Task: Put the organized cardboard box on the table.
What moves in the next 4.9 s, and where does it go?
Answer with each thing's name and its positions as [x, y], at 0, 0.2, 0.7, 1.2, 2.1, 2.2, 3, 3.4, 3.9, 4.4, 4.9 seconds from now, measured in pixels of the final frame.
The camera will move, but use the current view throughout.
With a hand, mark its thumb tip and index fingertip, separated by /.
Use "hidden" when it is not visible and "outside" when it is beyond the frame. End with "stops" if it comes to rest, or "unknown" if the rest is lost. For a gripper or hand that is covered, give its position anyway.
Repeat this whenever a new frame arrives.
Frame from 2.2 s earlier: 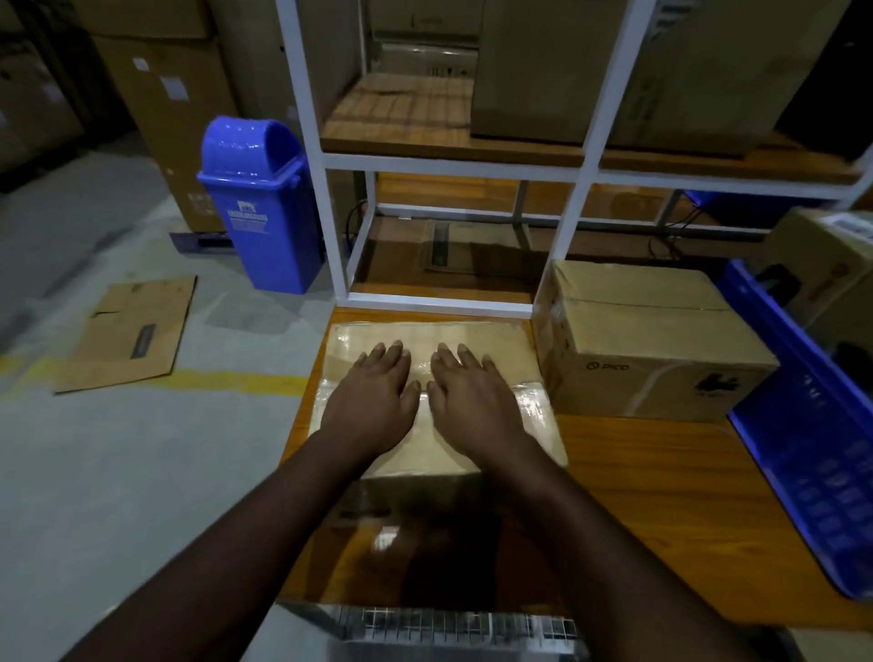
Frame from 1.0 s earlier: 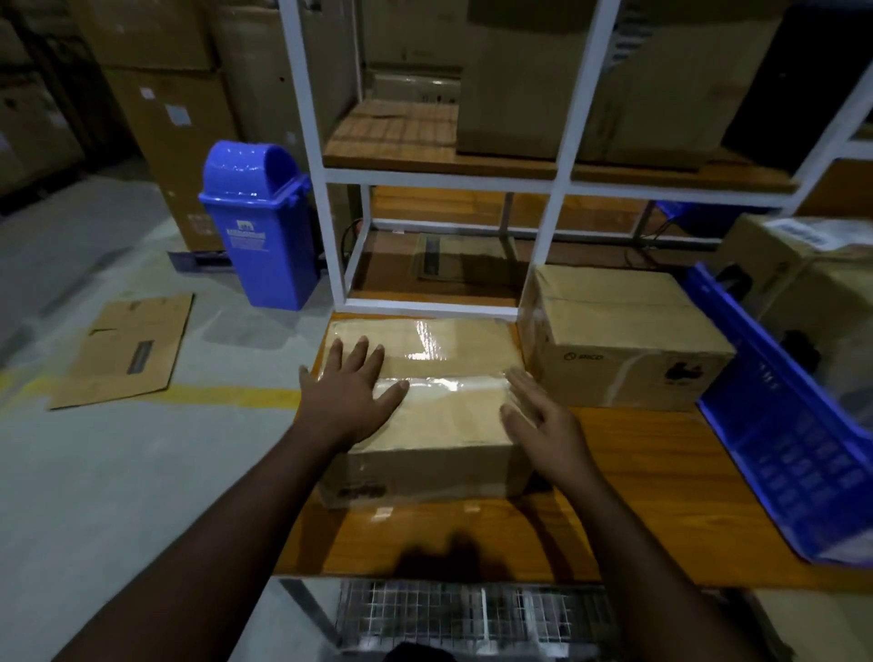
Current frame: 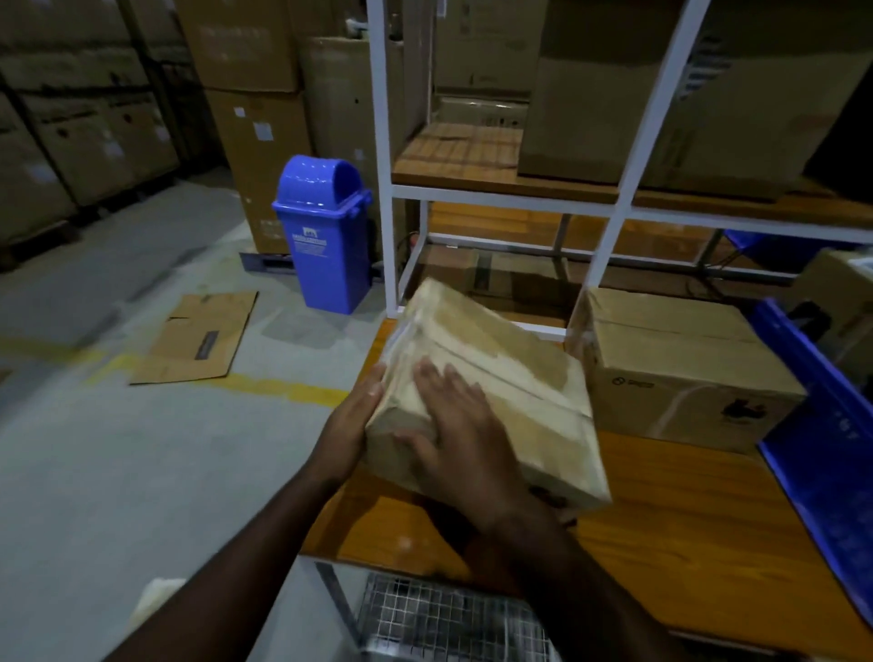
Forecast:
taped cardboard box with barcode label: [484, 403] [485, 419] [481, 420] [482, 414] [487, 412] [486, 412] [479, 378] [468, 358] [458, 362] [450, 359] [442, 356]
left hand: [381, 388]/[390, 368] [389, 393]/[403, 375] [477, 382]/[468, 345] [471, 398]/[466, 365] [438, 431]/[432, 407] [438, 432]/[433, 409] [410, 340]/[394, 323] [395, 261]/[371, 271] [434, 285]/[428, 272] [422, 256]/[432, 277] [436, 279]/[441, 261]
right hand: [398, 430]/[415, 360] [388, 453]/[380, 406] [492, 386]/[509, 352] [495, 394]/[498, 378] [551, 444]/[547, 426] [548, 444]/[543, 428] [549, 401]/[565, 377] [577, 370]/[618, 347] [499, 450]/[515, 439] [496, 270]/[490, 265] [459, 286]/[457, 263]

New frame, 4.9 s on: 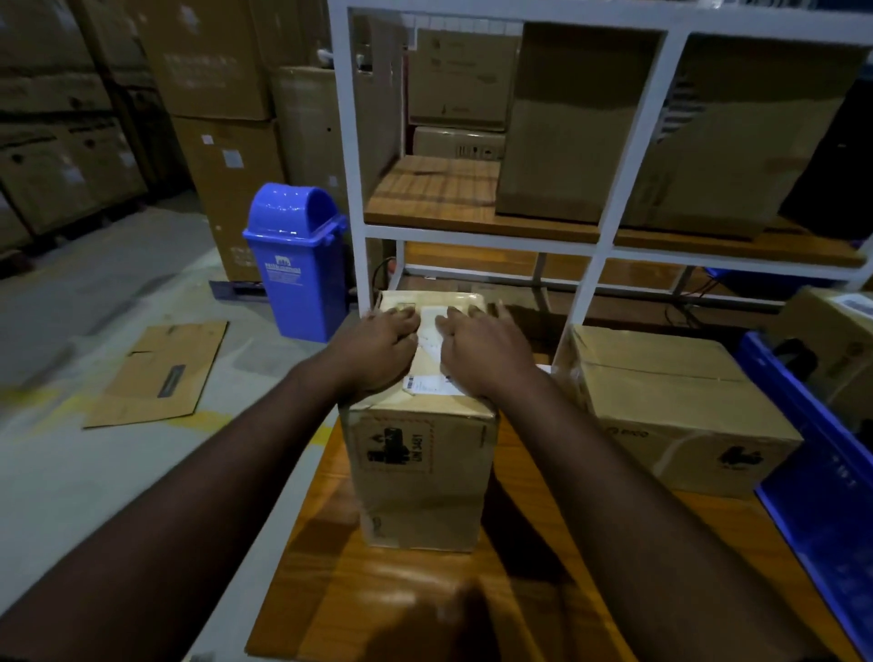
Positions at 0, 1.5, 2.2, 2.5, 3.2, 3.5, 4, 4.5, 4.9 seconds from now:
taped cardboard box with barcode label: [423, 416] [431, 423] [446, 411] [460, 466] [456, 482] [464, 487] [468, 485] [467, 457] [465, 449]
left hand: [415, 332]/[419, 310] [404, 427]/[407, 393] [427, 311]/[402, 244] [439, 364]/[451, 324] [420, 419]/[442, 393] [429, 416]/[448, 392] [448, 501]/[458, 438] [443, 509]/[456, 462] [425, 501]/[421, 448]
right hand: [440, 340]/[437, 313] [454, 421]/[451, 395] [497, 308]/[530, 258] [477, 361]/[470, 343] [469, 397]/[453, 384] [475, 401]/[451, 389] [488, 441]/[462, 424] [473, 509]/[471, 470] [496, 505]/[535, 440]

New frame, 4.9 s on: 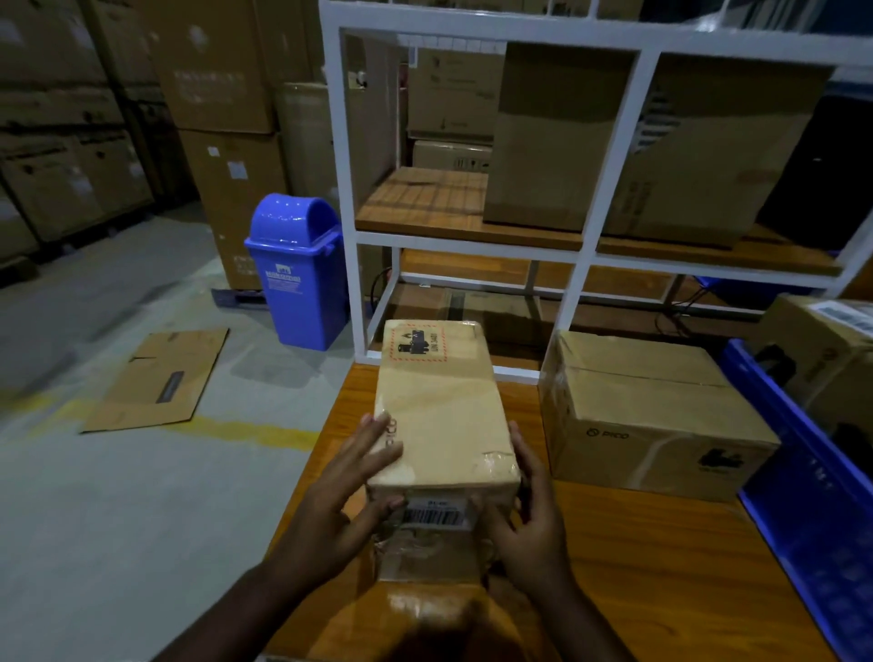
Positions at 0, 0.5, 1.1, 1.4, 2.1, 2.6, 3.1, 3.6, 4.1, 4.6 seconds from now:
taped cardboard box with barcode label: [441, 444] [443, 427] [454, 454] [453, 454] [449, 460] [454, 447] [454, 435] [454, 455] [450, 476] [456, 475]
left hand: [399, 493]/[399, 442] [422, 322]/[416, 287] [424, 363]/[441, 342] [421, 376]/[435, 371] [424, 487]/[442, 396] [425, 478]/[437, 429] [414, 475]/[381, 391] [437, 349]/[435, 322] [422, 385]/[439, 364] [426, 428]/[443, 403]
right hand: [469, 498]/[508, 435] [476, 337]/[488, 289] [462, 355]/[457, 343] [468, 371]/[460, 367] [476, 426]/[456, 400] [476, 484]/[473, 433] [498, 470]/[530, 410] [489, 380]/[494, 338] [445, 388]/[446, 362] [467, 417]/[458, 400]

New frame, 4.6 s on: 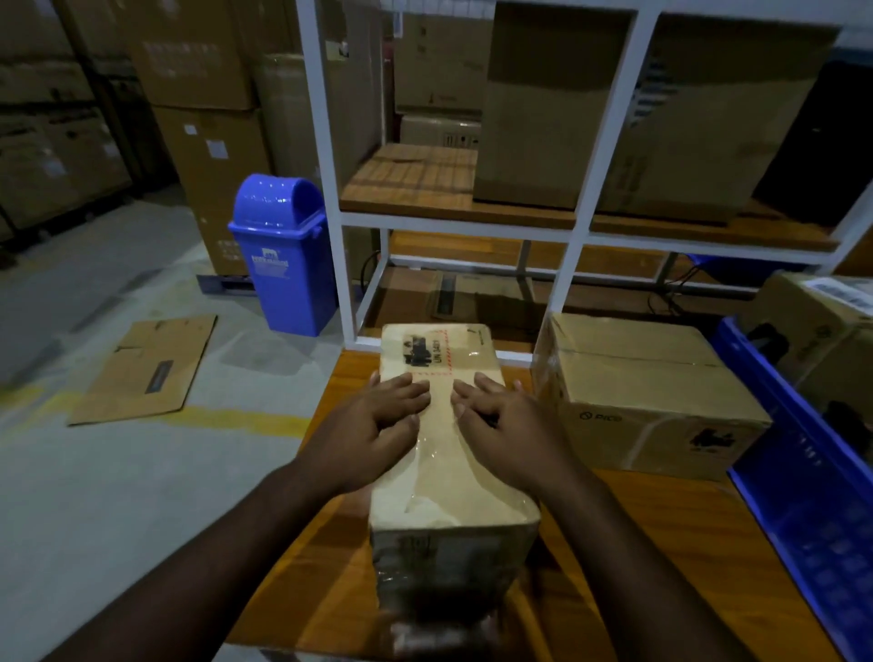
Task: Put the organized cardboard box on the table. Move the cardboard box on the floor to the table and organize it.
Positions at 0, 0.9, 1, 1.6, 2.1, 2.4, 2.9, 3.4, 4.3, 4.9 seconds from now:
taped cardboard box with barcode label: [447, 464] [443, 454] [443, 453] [469, 466] [464, 461] [420, 443] [451, 358] [463, 374] [477, 378] [477, 373]
left hand: [417, 417]/[433, 391] [430, 515]/[441, 455] [420, 515]/[436, 471] [417, 380]/[390, 336] [398, 402]/[375, 400] [338, 431]/[319, 406] [384, 347]/[379, 322] [406, 356]/[401, 336] [437, 402]/[441, 362] outside
right hand: [458, 404]/[449, 387] [458, 479]/[448, 450] [454, 519]/[445, 480] [562, 504]/[559, 498] [574, 513]/[592, 466] [517, 451]/[547, 403] [523, 335]/[534, 315] [529, 398]/[535, 362] [558, 415]/[563, 362] outside

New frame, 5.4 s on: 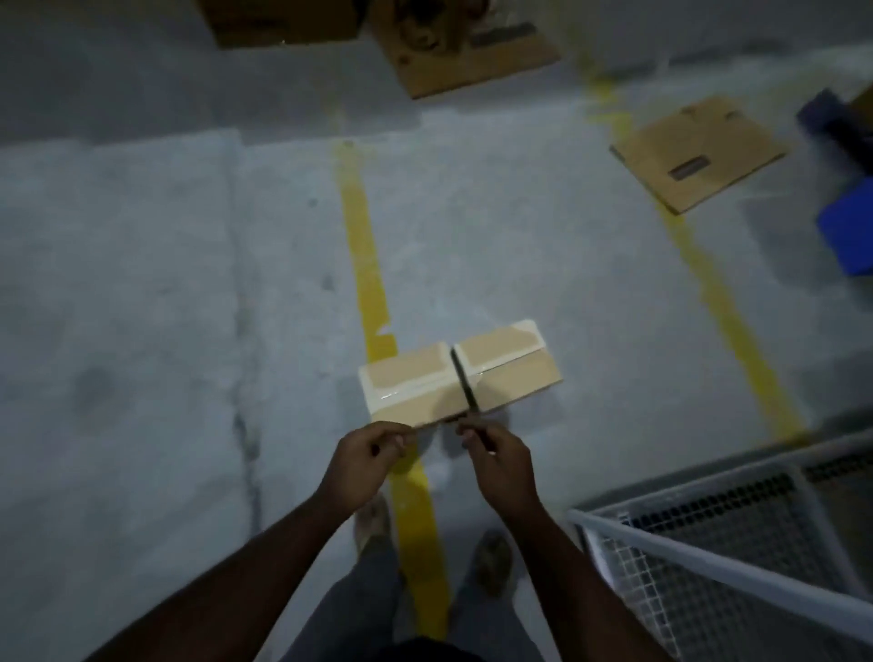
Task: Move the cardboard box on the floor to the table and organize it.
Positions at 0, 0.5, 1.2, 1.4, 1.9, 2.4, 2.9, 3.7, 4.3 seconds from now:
taped cardboard box: [413, 388] [410, 386] [399, 377] [416, 350] outside outside outside outside outside
left hand: [393, 445]/[410, 439] [397, 412]/[379, 409] [358, 391]/[344, 366] [356, 367]/[336, 331] outside outside outside outside outside
right hand: [468, 439]/[460, 432] [434, 397]/[444, 389] [448, 399]/[461, 384] [485, 396]/[513, 377] outside unknown

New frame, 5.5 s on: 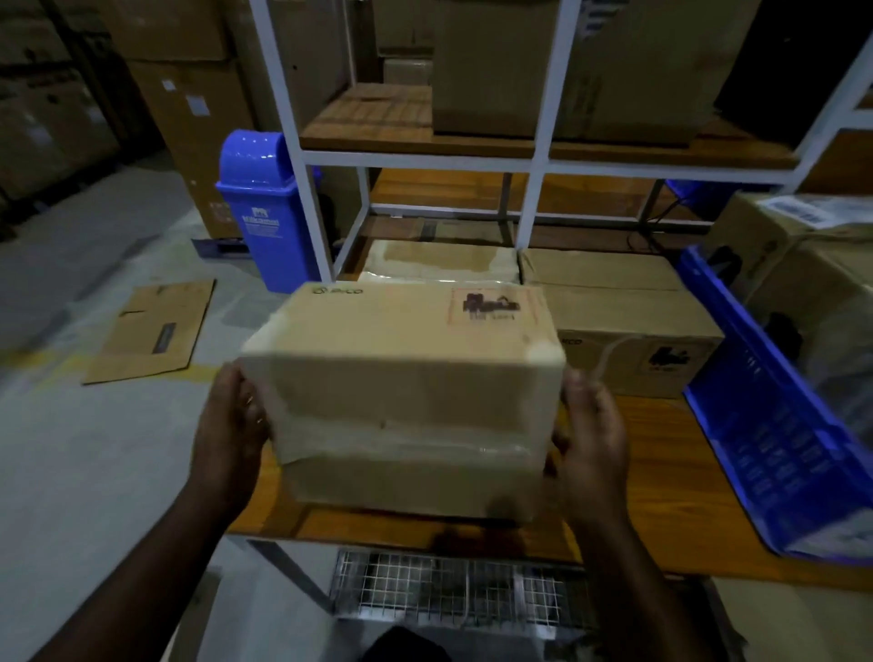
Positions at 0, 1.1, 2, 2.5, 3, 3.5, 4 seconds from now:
taped cardboard box: [406, 396] [411, 434] [422, 419] [424, 421] [429, 413] [425, 415] [423, 417]
left hand: [242, 368]/[267, 359] [369, 392]/[361, 342] [399, 431]/[407, 392] [385, 429]/[384, 409] [395, 378]/[394, 342] [398, 375]/[387, 335] [386, 410]/[377, 371]
right hand: [567, 375]/[557, 368] [440, 404]/[471, 359] [408, 416]/[409, 386] [465, 419]/[467, 408] [418, 367]/[422, 333] [432, 363]/[463, 330] [419, 414]/[429, 384]

